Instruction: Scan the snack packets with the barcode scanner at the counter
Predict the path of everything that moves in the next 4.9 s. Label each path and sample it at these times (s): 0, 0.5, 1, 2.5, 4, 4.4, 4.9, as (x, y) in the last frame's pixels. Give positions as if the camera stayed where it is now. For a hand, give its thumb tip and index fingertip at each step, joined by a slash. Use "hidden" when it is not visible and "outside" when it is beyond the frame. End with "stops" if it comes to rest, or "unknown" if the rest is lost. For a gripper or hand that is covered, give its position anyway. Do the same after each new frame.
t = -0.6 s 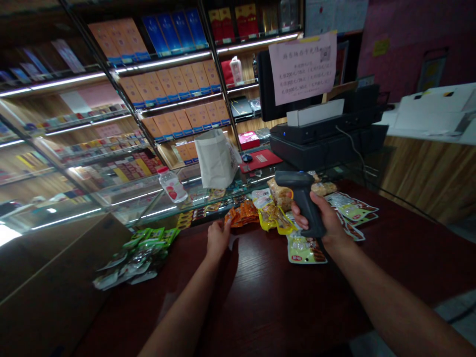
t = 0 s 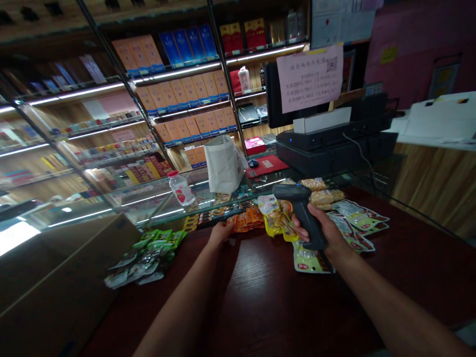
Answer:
dark gray handheld barcode scanner: (300, 207) (288, 219) (277, 235) (271, 248) (273, 246) (280, 231) (282, 226)
small orange snack packet: (237, 224) (220, 236) (214, 239) (225, 247) (105, 319) (117, 305) (117, 305)
left hand: (237, 224)/(232, 228) (223, 241)/(217, 243) (218, 246)/(213, 252) (225, 258)/(224, 266) (149, 300)/(154, 288) (238, 235)/(236, 227) (256, 215)/(252, 212)
right hand: (307, 206)/(297, 216) (294, 219)/(287, 230) (279, 233)/(271, 241) (272, 249)/(267, 259) (277, 244)/(268, 250) (282, 228)/(278, 241) (286, 223)/(278, 233)

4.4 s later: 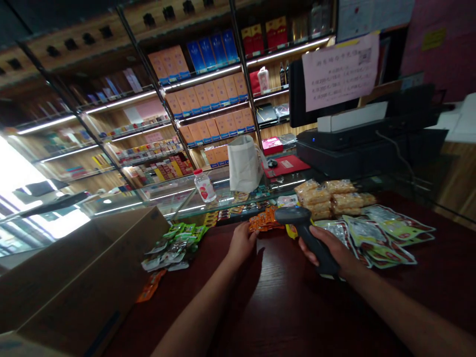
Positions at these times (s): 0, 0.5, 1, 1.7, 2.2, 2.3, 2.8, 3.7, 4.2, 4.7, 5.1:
dark gray handheld barcode scanner: (304, 230) (306, 225) (306, 224) (298, 236) (295, 240) (295, 240) (291, 246) (291, 246) (293, 246) (295, 247) (297, 247)
small orange snack packet: (257, 223) (254, 223) (266, 224) (260, 263) (251, 248) (250, 247) (249, 242) (251, 245) (252, 244) (226, 248) (166, 287)
left hand: (258, 232)/(256, 223) (276, 214)/(272, 210) (268, 223)/(264, 220) (259, 264)/(253, 262) (249, 249)/(247, 254) (248, 247)/(246, 252) (252, 250)/(246, 253) (254, 252)/(247, 255) (254, 253)/(248, 256) (229, 249)/(224, 254) (165, 289)/(158, 295)
right hand: (307, 227)/(302, 240) (310, 222)/(302, 233) (311, 221)/(304, 233) (301, 234)/(289, 238) (298, 240)/(289, 245) (297, 241)/(289, 246) (294, 248)/(289, 255) (293, 249)/(287, 255) (295, 249)/(288, 256) (296, 248)/(289, 253) (299, 249)/(292, 254)

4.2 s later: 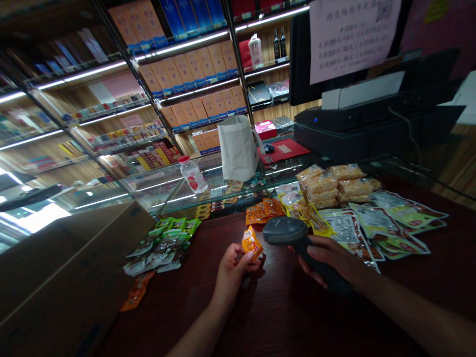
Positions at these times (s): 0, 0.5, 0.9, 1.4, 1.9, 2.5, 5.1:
dark gray handheld barcode scanner: (300, 245) (302, 245) (306, 245) (305, 244) (306, 242) (373, 228) hidden
small orange snack packet: (251, 243) (224, 247) (155, 294) (151, 302) (159, 291) (150, 293) (150, 293)
small orange snack packet: hidden hidden hidden hidden hidden (245, 223) (234, 228)
left hand: (253, 251)/(246, 254) (225, 250)/(219, 254) (150, 302)/(142, 308) (139, 308)/(133, 313) (153, 309)/(153, 308) (232, 262)/(239, 262) (241, 236)/(241, 242)
right hand: (305, 249)/(295, 255) (304, 246)/(294, 251) (308, 248)/(299, 252) (309, 246)/(298, 249) (309, 244)/(298, 248) (384, 225)/(361, 249) unknown

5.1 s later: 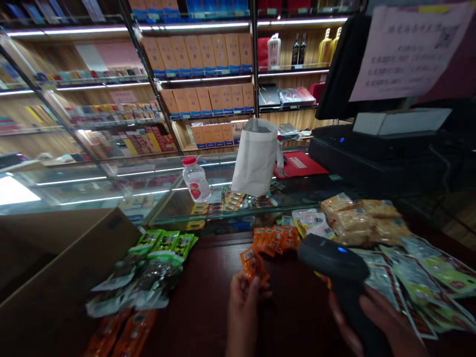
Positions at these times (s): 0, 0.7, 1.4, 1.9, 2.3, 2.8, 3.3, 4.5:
dark gray handheld barcode scanner: hidden (324, 295) (322, 314) (326, 315) (328, 314) (340, 285) (334, 281) (317, 312)
small orange snack packet: (254, 266) (258, 259) (256, 258) outside outside (132, 350) stops
small orange snack packet: hidden hidden hidden hidden hidden (268, 249) (273, 240) (249, 275)
left hand: (261, 277)/(255, 280) (260, 272)/(252, 270) (261, 273)/(254, 272) outside unknown

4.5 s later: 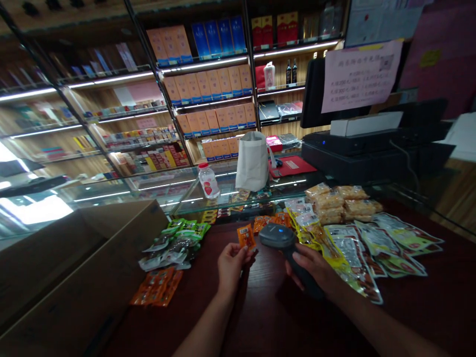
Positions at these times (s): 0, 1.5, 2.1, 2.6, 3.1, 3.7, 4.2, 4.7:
dark gray handheld barcode scanner: (288, 250) (292, 253) (294, 249) (302, 235) (303, 235) (302, 237) (299, 239) (294, 244)
small orange snack packet: (246, 237) (142, 303) (149, 290) stops
small orange snack packet: hidden (262, 230) (262, 230) (266, 226) (268, 225) (267, 234) (252, 229) (249, 228)
left hand: (249, 245)/(243, 250) (135, 316)/(130, 318) (122, 314)/(119, 314) (264, 230)/(257, 229) (264, 228)/(259, 230) (267, 241)/(260, 240) (248, 237)/(245, 238) (246, 237)/(244, 239)
right hand: (291, 253)/(288, 260) (296, 257)/(287, 259) (297, 254)/(288, 255) (309, 235)/(297, 241) (308, 234)/(301, 247) (306, 236)/(297, 244) (304, 240)/(297, 246) (297, 247)/(295, 255)

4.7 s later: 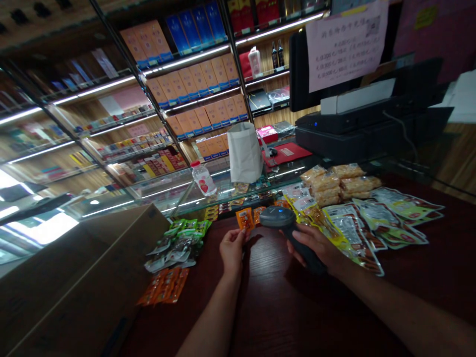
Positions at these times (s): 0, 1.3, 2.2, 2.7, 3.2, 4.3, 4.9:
dark gray handheld barcode scanner: (289, 230) (291, 232) (297, 222) (295, 223) (289, 229) (286, 237) (288, 238)
small orange snack packet: (245, 220) (159, 294) (160, 287) stops
small orange snack packet: (259, 214) (259, 214) (259, 214) (256, 219) (250, 236) (245, 234) (225, 262)
left hand: (245, 229)/(243, 231) (150, 310)/(147, 308) (247, 237)/(245, 236) (257, 218)/(254, 225) (249, 241)/(245, 243) (246, 241)/(243, 243) (226, 264)/(222, 266)
right hand: (292, 233)/(291, 240) (295, 234)/(292, 242) (301, 221)/(292, 227) (298, 221)/(290, 229) (293, 231)/(290, 239) (288, 239)/(283, 245) (291, 241)/(288, 248)

